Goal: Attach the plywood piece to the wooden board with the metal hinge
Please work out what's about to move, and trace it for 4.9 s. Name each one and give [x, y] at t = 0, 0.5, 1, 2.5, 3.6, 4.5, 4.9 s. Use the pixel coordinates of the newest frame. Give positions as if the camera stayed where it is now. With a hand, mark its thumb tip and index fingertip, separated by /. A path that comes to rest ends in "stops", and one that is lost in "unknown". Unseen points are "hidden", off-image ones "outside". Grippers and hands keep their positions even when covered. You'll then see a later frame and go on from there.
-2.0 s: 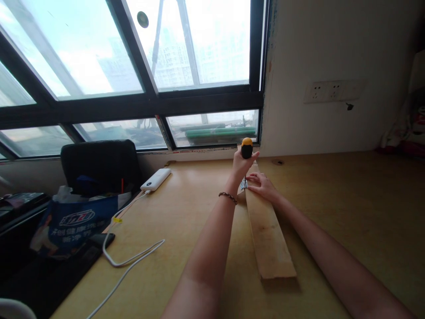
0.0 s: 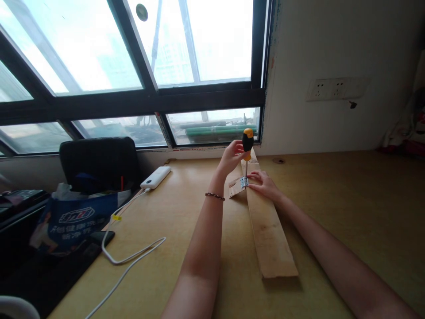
yellow and black screwdriver: [247, 151] [237, 137] [224, 151] [305, 191] [314, 200] [319, 205] [319, 205]
left hand: [251, 155]/[248, 145] [240, 140]/[236, 128] [223, 143]/[226, 145] [234, 215]/[246, 219] [231, 212]/[241, 215] [238, 195]/[237, 195] [235, 193]/[234, 192]

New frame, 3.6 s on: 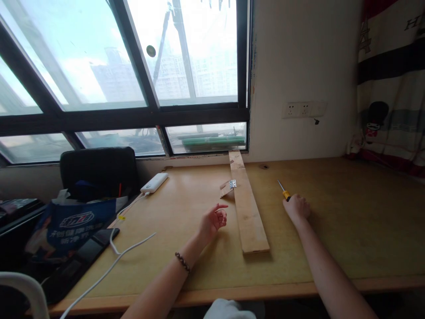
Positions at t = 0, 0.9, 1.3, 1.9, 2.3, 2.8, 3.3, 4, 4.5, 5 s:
small plywood piece with metal hinge: [226, 188] [226, 188] [225, 187] [223, 185] [223, 185] [223, 183] [229, 177] [241, 181] [241, 178] [229, 176]
left hand: [220, 204]/[227, 207] [226, 194]/[226, 194] [224, 193]/[223, 192] [225, 190]/[222, 189] [225, 190]/[222, 191] [226, 188]/[223, 188] [232, 188]/[230, 181] [242, 195]/[243, 189] [242, 195]/[241, 189] [239, 194]/[233, 183]
right hand: [285, 198]/[296, 199] [240, 187]/[235, 183] [241, 190]/[235, 181] [242, 189]/[237, 181] [241, 189]/[236, 182] [247, 188]/[243, 180] [250, 186]/[246, 179] [252, 189]/[246, 183] [253, 187]/[248, 177] [251, 188]/[245, 174]

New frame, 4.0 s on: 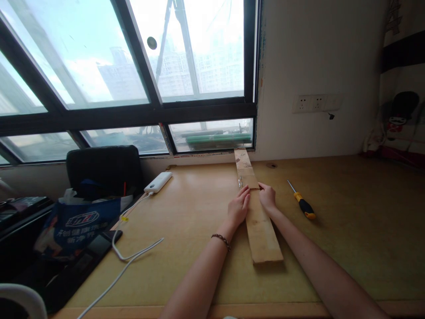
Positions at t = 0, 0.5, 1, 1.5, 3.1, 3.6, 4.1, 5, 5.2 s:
long wooden board: [254, 201] [254, 201] [254, 201] [254, 201] [253, 201] [269, 202] [354, 186] [339, 156] [337, 154]
small plywood piece with metal hinge: [249, 182] [249, 178] [237, 177] hidden [231, 188] [239, 187] [309, 168] [311, 151] [310, 149]
left hand: [251, 197]/[252, 191] [251, 198]/[250, 191] [248, 196]/[241, 185] unknown
right hand: [261, 191]/[255, 183] [262, 189]/[256, 177] [260, 189]/[253, 174] [261, 190]/[253, 178] [259, 187]/[258, 194] [275, 185]/[272, 195] [363, 174]/[357, 189] [346, 155]/[339, 163] [344, 153]/[338, 161]

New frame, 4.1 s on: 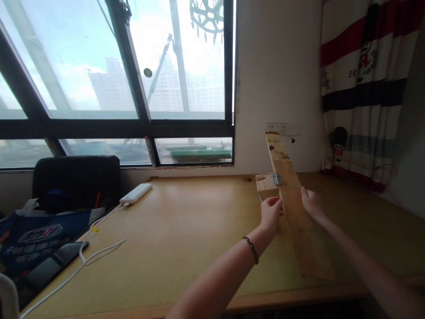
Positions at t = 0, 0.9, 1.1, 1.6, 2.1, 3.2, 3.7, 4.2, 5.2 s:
long wooden board: [293, 197] [293, 173] [292, 171] [291, 171] [290, 172] [281, 173] stops
small plywood piece with metal hinge: [266, 183] [273, 169] [273, 167] [273, 167] [273, 167] [267, 169] stops
left hand: [283, 201]/[281, 200] [288, 186]/[289, 183] [288, 185]/[290, 182] [295, 207]/[296, 202] [291, 218]/[291, 205] [217, 218]/[216, 204] [213, 217]/[219, 209] [213, 216]/[221, 220] [212, 214]/[221, 218]
right hand: [302, 188]/[299, 199] [300, 173]/[297, 179] [299, 171]/[297, 178] [299, 171]/[297, 179] [299, 185]/[302, 190] [215, 214]/[215, 203] [206, 224]/[202, 212] [207, 223]/[203, 213] [207, 223]/[207, 209]

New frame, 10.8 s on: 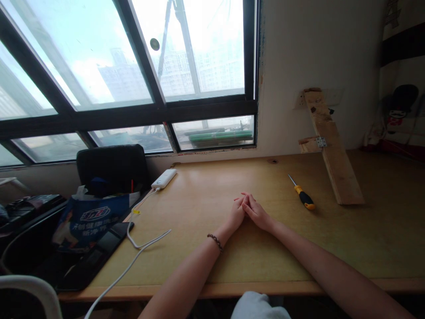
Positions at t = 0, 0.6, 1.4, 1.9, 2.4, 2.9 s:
left hand: [248, 196]/[255, 203] [248, 196]/[254, 204] [248, 196]/[254, 204] [249, 199]/[251, 202] [264, 202]/[264, 208] [352, 183]/[350, 182]
right hand: [244, 204]/[241, 195] [244, 204]/[241, 194] [244, 204]/[241, 194] [320, 176]/[314, 170] [354, 178]/[354, 175] unknown

